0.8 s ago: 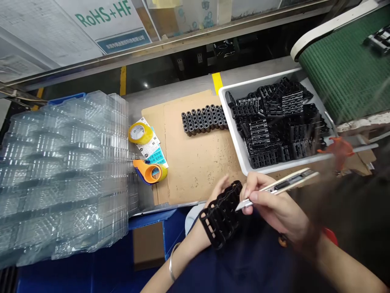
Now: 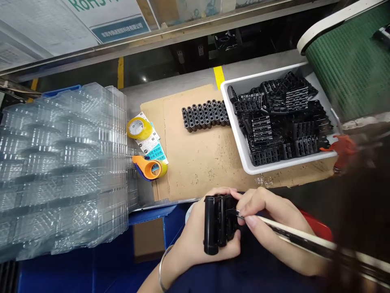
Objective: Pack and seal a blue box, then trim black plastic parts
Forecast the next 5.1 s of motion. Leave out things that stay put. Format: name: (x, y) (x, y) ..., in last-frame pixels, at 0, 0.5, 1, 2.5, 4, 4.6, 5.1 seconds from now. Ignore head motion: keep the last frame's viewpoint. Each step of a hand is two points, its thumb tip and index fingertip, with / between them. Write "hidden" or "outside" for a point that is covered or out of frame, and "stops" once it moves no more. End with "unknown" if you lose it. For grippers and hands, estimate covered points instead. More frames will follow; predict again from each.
cream utility knife: (308, 243) (309, 229) (300, 229) (257, 175) (294, 222) (301, 231) (318, 214)
black plastic cell holder: (221, 222) (220, 215) (214, 205) (179, 120) stops
black plastic cell holder: hidden hidden hidden hidden (228, 217) (200, 209) (213, 217)
left hand: (235, 231)/(238, 193) (237, 219)/(228, 185) (233, 207)/(217, 179) unknown
right hand: (246, 219)/(248, 226) (242, 213)/(249, 224) (253, 199)/(235, 198) (256, 156)/(247, 156) (233, 194)/(253, 191) (244, 200)/(261, 196) (282, 174)/(278, 176)

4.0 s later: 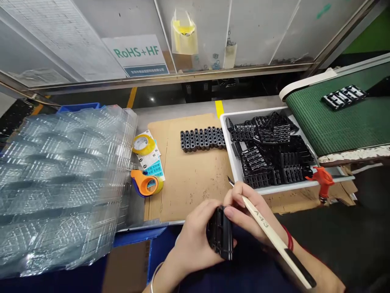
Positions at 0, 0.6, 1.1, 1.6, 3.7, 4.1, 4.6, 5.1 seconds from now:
cream utility knife: (271, 234) (274, 241) (287, 227) (300, 235) (297, 224) (288, 259) (274, 260) (266, 218)
black plastic cell holder: (221, 233) (193, 226) (205, 232) (215, 244) (213, 242) (205, 233) (202, 234) (195, 217)
left hand: (234, 241)/(230, 210) (170, 227)/(196, 197) (229, 253)/(207, 209) (224, 237)/(219, 203) (224, 237)/(218, 227) (227, 241)/(218, 206) (226, 244)/(220, 207) (217, 224)/(206, 205)
right hand: (225, 209)/(242, 209) (233, 214)/(247, 212) (262, 194)/(260, 196) (248, 222)/(247, 228) (255, 218)/(255, 224) (233, 240)/(232, 245) (231, 234)/(226, 244) (220, 219)/(225, 224)

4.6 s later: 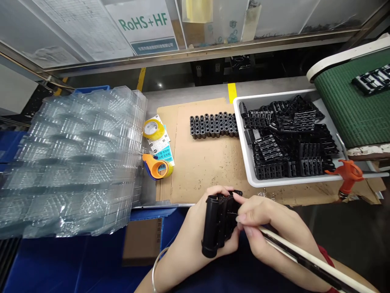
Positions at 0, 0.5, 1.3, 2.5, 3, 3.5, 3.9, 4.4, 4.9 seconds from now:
cream utility knife: (302, 256) (292, 210) (274, 238) (323, 209) (248, 147) (261, 184) (304, 229) (316, 239) (338, 218)
black plastic cell holder: (221, 221) (216, 204) (207, 196) (185, 126) stops
black plastic cell holder: hidden hidden hidden hidden hidden (244, 151) (243, 221) (240, 219) (235, 221)
left hand: (239, 231)/(235, 195) (231, 211)/(220, 191) (227, 201)/(208, 180) (190, 122)/(187, 123) (198, 158)/(196, 154) (221, 181)/(211, 159) (244, 234)/(253, 197) (238, 235)/(251, 202) (248, 229)/(246, 196)
right hand: (248, 223)/(244, 233) (236, 206)/(241, 212) (242, 210)/(226, 214) (315, 178)/(302, 175) (248, 134)/(250, 137) (253, 155)/(260, 161) (254, 191)/(270, 198) (251, 195)/(269, 199) (288, 179)/(267, 186)

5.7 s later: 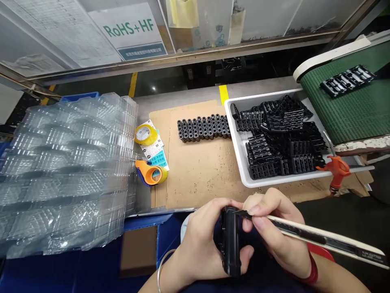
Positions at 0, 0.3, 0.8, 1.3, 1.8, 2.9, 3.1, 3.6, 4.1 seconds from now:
cream utility knife: (314, 236) (314, 235) (309, 237) (305, 223) (305, 232) (312, 243) (326, 224) (287, 187) (260, 195)
black plastic cell holder: (230, 241) (231, 242) (230, 243) (221, 228) (215, 216) (221, 222) (215, 212) (207, 206) (212, 211)
left hand: (247, 248)/(242, 209) (247, 250)/(243, 211) (244, 250)/(241, 214) (243, 247)/(229, 197) (201, 212)/(214, 195) (205, 214)/(221, 205) (194, 227)/(212, 191) (183, 191)/(229, 197) (190, 190)/(236, 182)
right hand: (253, 215)/(257, 220) (255, 220)/(258, 225) (255, 222)/(258, 229) (270, 221)/(269, 227) (260, 205)/(264, 210) (260, 214)/(266, 221) (287, 196)/(287, 198) (257, 186)/(255, 194) (239, 196)/(243, 210)

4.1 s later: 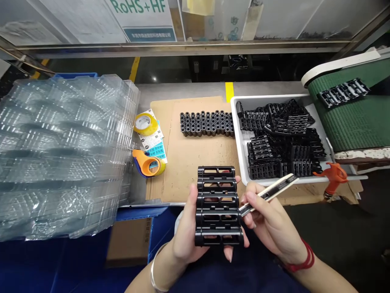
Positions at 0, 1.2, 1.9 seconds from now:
cream utility knife: (269, 193) (270, 194) (288, 255)
black plastic cell holder: (218, 206) (224, 211) (201, 201)
left hand: (197, 182)/(243, 178) (207, 181)/(258, 214) (181, 204)/(222, 191)
right hand: (247, 193)/(249, 207) (245, 196)/(250, 215) (249, 232)/(239, 229)

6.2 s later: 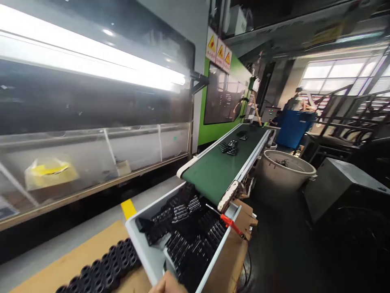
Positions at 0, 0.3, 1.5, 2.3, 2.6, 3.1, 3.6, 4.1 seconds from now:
right hand: outside/(161, 292) outside outside outside outside outside outside outside

